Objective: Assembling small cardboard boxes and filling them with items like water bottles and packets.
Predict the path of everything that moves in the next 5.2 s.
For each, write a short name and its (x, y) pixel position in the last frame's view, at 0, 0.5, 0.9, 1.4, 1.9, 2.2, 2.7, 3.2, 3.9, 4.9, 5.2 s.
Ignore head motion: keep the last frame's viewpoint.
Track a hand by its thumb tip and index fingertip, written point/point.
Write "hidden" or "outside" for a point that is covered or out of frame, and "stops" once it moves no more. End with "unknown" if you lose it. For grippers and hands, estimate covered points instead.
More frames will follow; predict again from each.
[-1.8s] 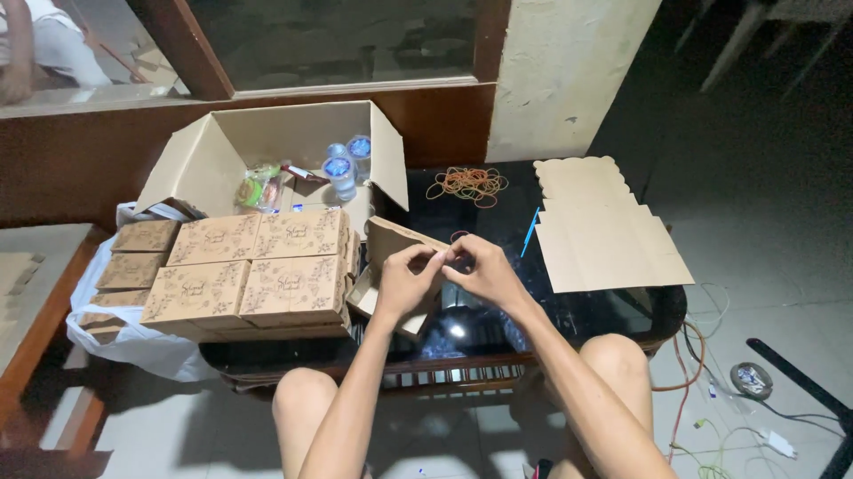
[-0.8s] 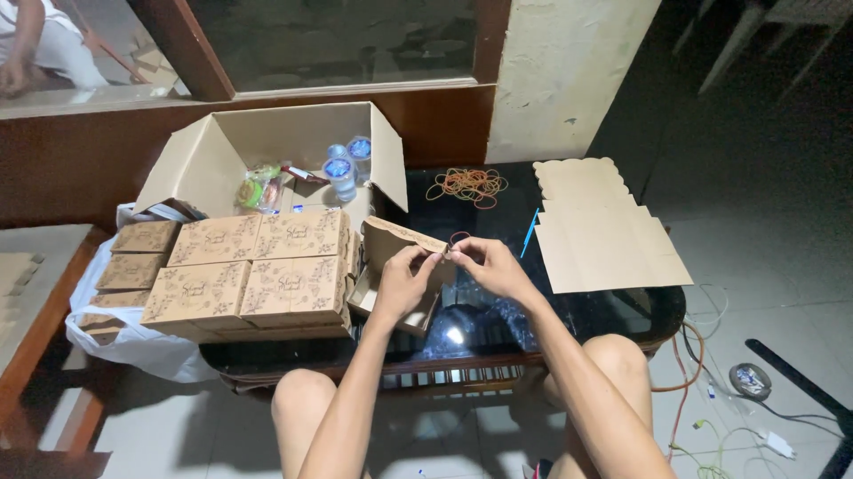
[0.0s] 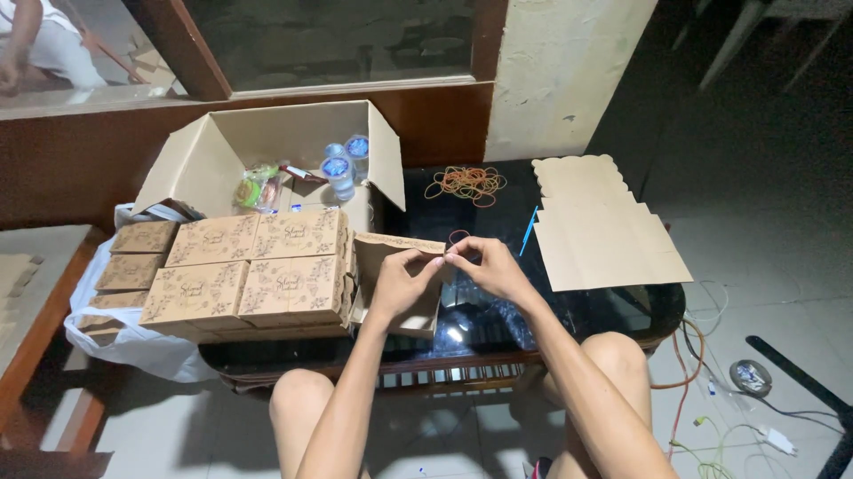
small printed cardboard snack box: (397, 283) (398, 284) (399, 284) (400, 282) (394, 283) (396, 289) (404, 294) (463, 272) (479, 264) stops
left hand: (445, 261)/(446, 257) (444, 261)/(443, 257) (441, 258)/(441, 257) (438, 262)/(443, 256) (436, 257)/(428, 258) (433, 256)/(433, 248) (437, 260)/(436, 253) (424, 254)/(422, 243) (438, 258)/(433, 236) (432, 253)/(434, 236) (432, 252)/(433, 238)
right hand: (447, 259)/(446, 256) (447, 258)/(446, 256) (446, 260)/(445, 258) (441, 271)/(440, 263) (441, 264)/(438, 237) (443, 267)/(435, 238) (444, 262)/(439, 247) (496, 232)/(493, 216) (434, 251)/(438, 251) stops

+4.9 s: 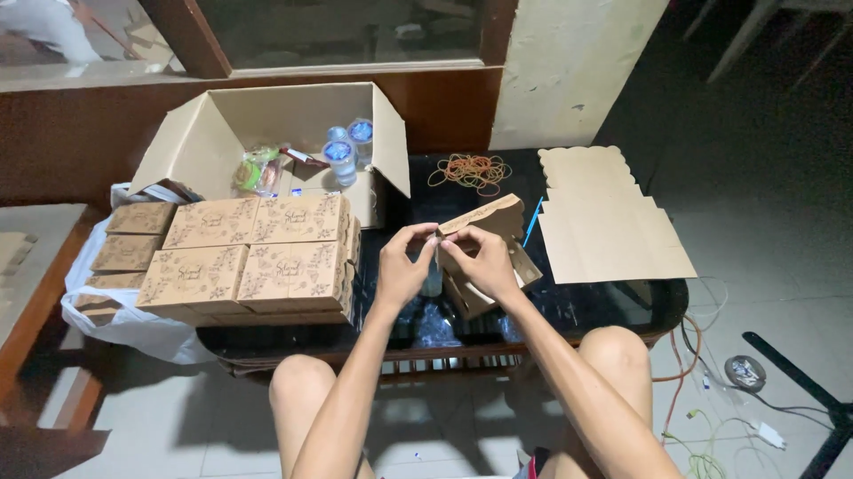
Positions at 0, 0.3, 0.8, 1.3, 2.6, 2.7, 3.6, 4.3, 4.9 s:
small printed cardboard snack box: (486, 257) (484, 257) (481, 253) (478, 253) (481, 250) (480, 250) (456, 272) (447, 277) (463, 292)
left hand: (435, 242)/(438, 225) (435, 241)/(436, 227) (434, 243)/(432, 226) (437, 246)/(437, 231) (436, 249)/(434, 214) (438, 254)/(435, 216) (420, 264)/(425, 256) (425, 274)/(414, 252) (427, 301)/(428, 291)
right hand: (441, 246)/(443, 240) (440, 246)/(438, 241) (442, 244)/(443, 239) (437, 245)/(436, 241) (455, 277)/(445, 254) (453, 281)/(445, 257) (493, 255)/(487, 255) (358, 198)/(342, 175) (334, 169)/(334, 150)

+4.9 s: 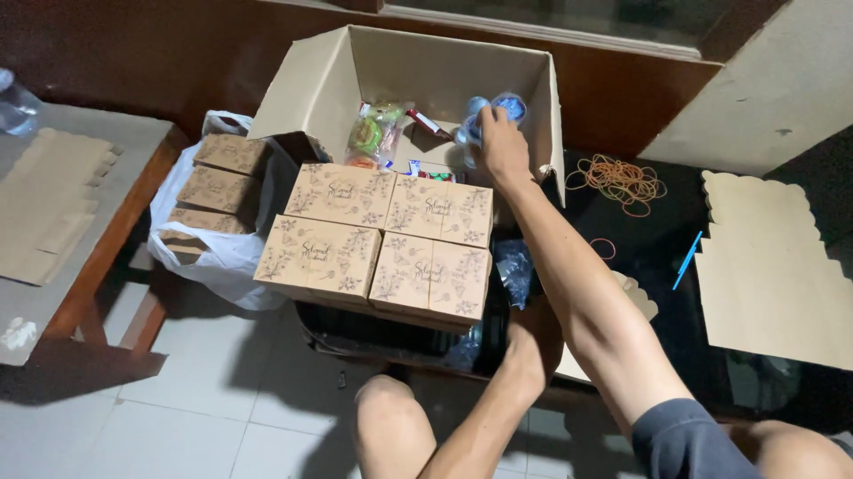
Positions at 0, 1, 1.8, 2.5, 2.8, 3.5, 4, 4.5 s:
small printed cardboard snack box: (600, 326) (572, 300) (578, 303) (587, 298) (592, 294) (606, 287) stops
sealed clear water cup: (481, 134) (639, 318) (614, 328) (611, 321) (619, 320) (619, 311) stops
green pastry in clear wrapper: (367, 134) (367, 134) (367, 134) (367, 134) (367, 134) (367, 134) (377, 119) (489, 154)
left hand: (552, 325)/(553, 312) (533, 297)/(531, 275) (537, 296)/(532, 273) (555, 302)/(560, 272) (563, 302)/(560, 267) (538, 300)/(535, 274) (514, 284)/(505, 273) (565, 273)/(549, 282)
right hand: (473, 148)/(482, 126) (636, 301)/(635, 281) (609, 313)/(624, 302) (606, 303)/(617, 276) (615, 304)/(634, 269) (404, 142)/(399, 127) (372, 116)/(375, 117) (501, 156)/(507, 125)

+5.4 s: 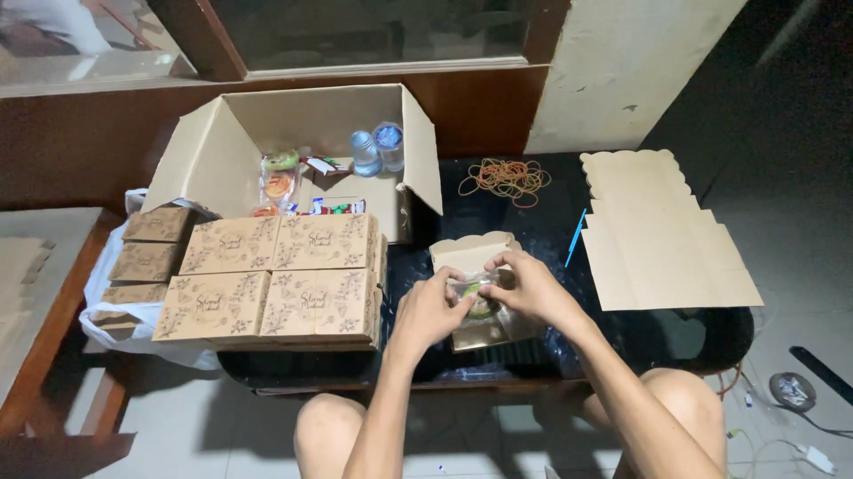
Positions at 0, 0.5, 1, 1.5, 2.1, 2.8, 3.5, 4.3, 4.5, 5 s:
green pastry in clear wrapper: (476, 298) (470, 315) (469, 318) (472, 317) (472, 320) (460, 322) stops
red Pilus snack packet: hidden hidden hidden hidden hidden hidden hidden (287, 185) (292, 174) (436, 257)
left hand: (471, 298)/(464, 283) (452, 313)/(459, 301) (465, 322)/(460, 312) (469, 326)/(458, 312) (462, 319)/(458, 305) (445, 325)/(439, 320) (415, 334)/(418, 336) (417, 327)/(425, 329) (426, 329)/(435, 331) (405, 265)/(405, 244)
right hand: (479, 294)/(485, 270) (483, 316)/(478, 296) (485, 322)/(487, 310) (482, 332)/(488, 316) (486, 331)/(485, 312) (420, 261)/(411, 252) (290, 222)/(292, 201) (285, 189)/(277, 165) (300, 177)/(285, 158) (446, 262)/(451, 217)

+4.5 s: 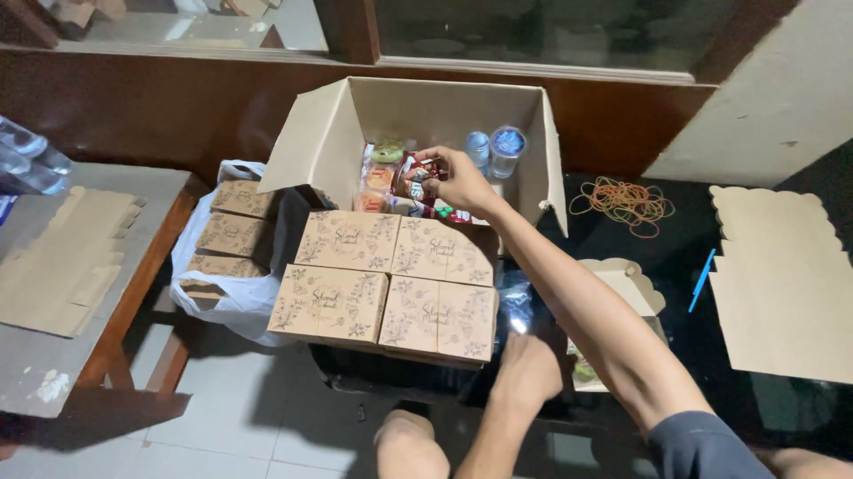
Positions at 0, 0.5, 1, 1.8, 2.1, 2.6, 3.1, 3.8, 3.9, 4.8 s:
small printed cardboard snack box: (616, 323) (636, 355) (636, 355) (609, 327) (607, 325) (603, 324) (630, 345) (624, 342) (628, 344) (629, 336)
red Pilus snack packet: (418, 178) (582, 297) (590, 321) (577, 350) (577, 352) (590, 359) stops
blue plastic straw: (700, 285) (700, 285) (700, 285) (700, 285) (700, 285) (700, 285) (704, 274) (702, 267) (703, 258) (631, 357)
blue plastic straw: (706, 270) (706, 270) (706, 270) (706, 270) (706, 270) (706, 270) (730, 272) (684, 271) stops
left hand: (545, 368)/(551, 371) (560, 306)/(548, 278) (584, 318)/(571, 308) (572, 354)/(576, 340) (589, 371)/(593, 340) (586, 371)/(586, 339) (585, 347)/(601, 330) (574, 344)/(587, 328) (579, 345)/(592, 329) (617, 365)/(615, 363)
right hand: (427, 182)/(414, 160) (610, 311)/(613, 257) (624, 334)/(618, 299) (599, 353)/(611, 332) (606, 359)/(609, 324) (624, 346)/(616, 329) (689, 296)/(697, 297) (692, 294)/(703, 299) (695, 289)/(692, 296) (674, 359)/(669, 366)

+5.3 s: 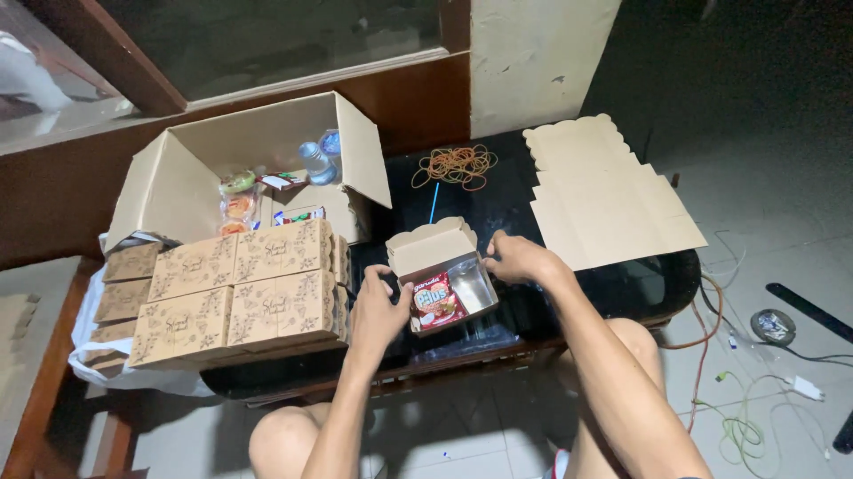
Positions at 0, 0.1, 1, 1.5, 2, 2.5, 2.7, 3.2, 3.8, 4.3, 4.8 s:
small printed cardboard snack box: (441, 275) (440, 276) (446, 290) (443, 293) (435, 280) (436, 279) (435, 280) (428, 276) stops
left hand: (410, 290)/(389, 273) (407, 289)/(383, 272) (392, 303)/(406, 276) (425, 340)/(410, 273) (413, 321)/(406, 263) (412, 319)/(406, 264) (412, 320)/(405, 264) (428, 309)/(401, 264) (415, 309)/(398, 265) stops
right hand: (485, 262)/(493, 258) (477, 262)/(488, 248) (492, 266)/(468, 258) (481, 322)/(476, 273) (468, 310)/(453, 247) (469, 312)/(450, 245) (471, 313)/(454, 246) (464, 311)/(453, 242) (467, 309)/(460, 243) (469, 309)/(459, 241) (476, 312)/(457, 242)

